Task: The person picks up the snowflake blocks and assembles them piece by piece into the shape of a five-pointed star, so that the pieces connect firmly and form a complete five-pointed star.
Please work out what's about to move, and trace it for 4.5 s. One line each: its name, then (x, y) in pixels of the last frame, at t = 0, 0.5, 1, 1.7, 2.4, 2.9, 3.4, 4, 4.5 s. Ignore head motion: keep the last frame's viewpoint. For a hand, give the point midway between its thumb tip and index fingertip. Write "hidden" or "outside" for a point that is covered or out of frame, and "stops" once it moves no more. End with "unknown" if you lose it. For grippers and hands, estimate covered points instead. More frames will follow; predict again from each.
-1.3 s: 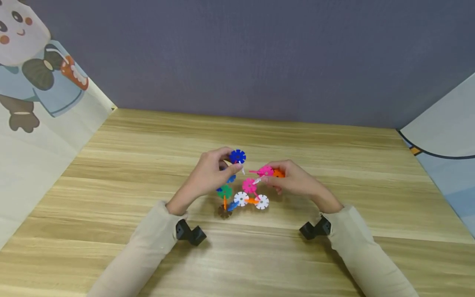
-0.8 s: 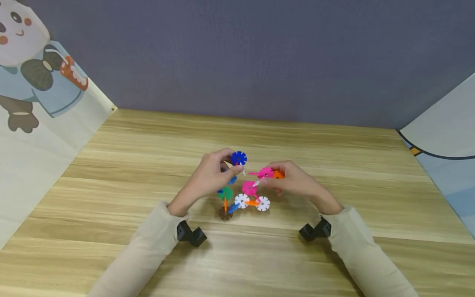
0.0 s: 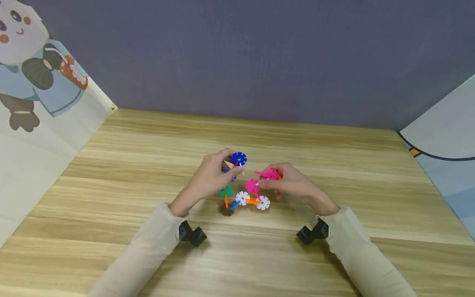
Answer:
multicolored snowflake block star assembly: (240, 189) (242, 191) (243, 190) (232, 173) (238, 166) (243, 163) (241, 165) (241, 167) (229, 166)
orange snowflake block: (279, 177) (276, 187) (276, 185) (269, 185) (273, 174) (273, 174) (273, 175) (273, 174) hidden
pink and white snowflake block section: (260, 180) (262, 179) (263, 178) (257, 173) (261, 189) (263, 189) (263, 189) (263, 190) (283, 180)
left hand: (244, 165) (242, 163) (236, 161) (253, 198) (246, 199) (250, 191) (250, 196) (250, 196) (237, 192)
right hand: (263, 185) (263, 186) (263, 183) (255, 178) (260, 180) (262, 184) (263, 184) (263, 184) (280, 172)

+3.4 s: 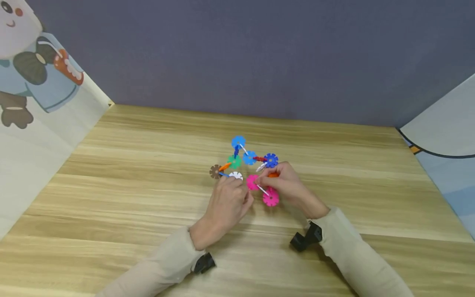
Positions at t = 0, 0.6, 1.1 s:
multicolored snowflake block star assembly: (240, 166) (240, 167) (229, 167)
pink and white snowflake block section: (262, 190) (262, 191) (282, 181)
left hand: (249, 196) (249, 197) (236, 193)
right hand: (262, 184) (262, 184) (279, 173)

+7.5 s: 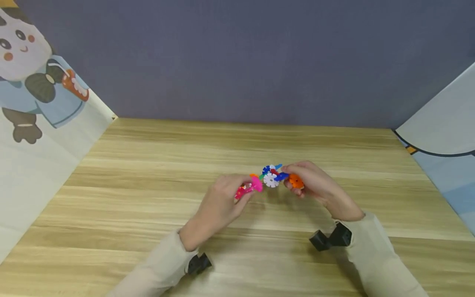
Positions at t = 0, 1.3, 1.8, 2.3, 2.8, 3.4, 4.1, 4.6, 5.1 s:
multicolored snowflake block star assembly: (262, 179) (249, 185) (246, 185) (247, 185) (248, 186) (246, 189) stops
orange snowflake block: (295, 181) (274, 154) (254, 169) (252, 169) (251, 170) (248, 171) (244, 171) (241, 171) (239, 171)
pink and white snowflake block section: (250, 186) (236, 169) (233, 169) (233, 169) (234, 166) (231, 169) (226, 169) (222, 169) (219, 170)
left hand: (257, 189) (237, 164) (233, 162) (233, 161) (241, 167) (239, 169) (238, 170) (236, 171) (233, 172)
right hand: (283, 175) (270, 158) (253, 169) (252, 171) (253, 171) (248, 173) (248, 180) (256, 174) (254, 172)

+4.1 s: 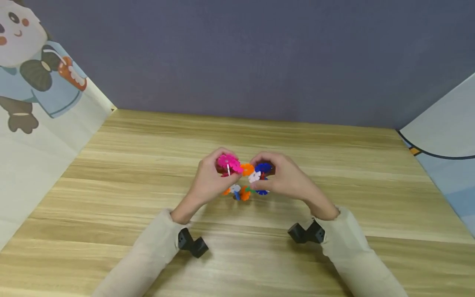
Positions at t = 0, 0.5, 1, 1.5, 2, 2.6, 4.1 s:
multicolored snowflake block star assembly: (246, 185) (248, 185) (246, 188) (246, 188) (248, 194) (246, 191) (252, 158)
orange snowflake block: (247, 169) (245, 169) (242, 169) (243, 172) (244, 176) (246, 173) (262, 142)
pink and white snowflake block section: (229, 166) (225, 166) (221, 167) (223, 168) (225, 172) (227, 169) (248, 132)
left hand: (240, 168) (239, 169) (236, 169) (238, 171) (239, 176) (241, 172) (224, 147)
right hand: (251, 178) (259, 172) (257, 170) (257, 169) (253, 176) (256, 171) (275, 142)

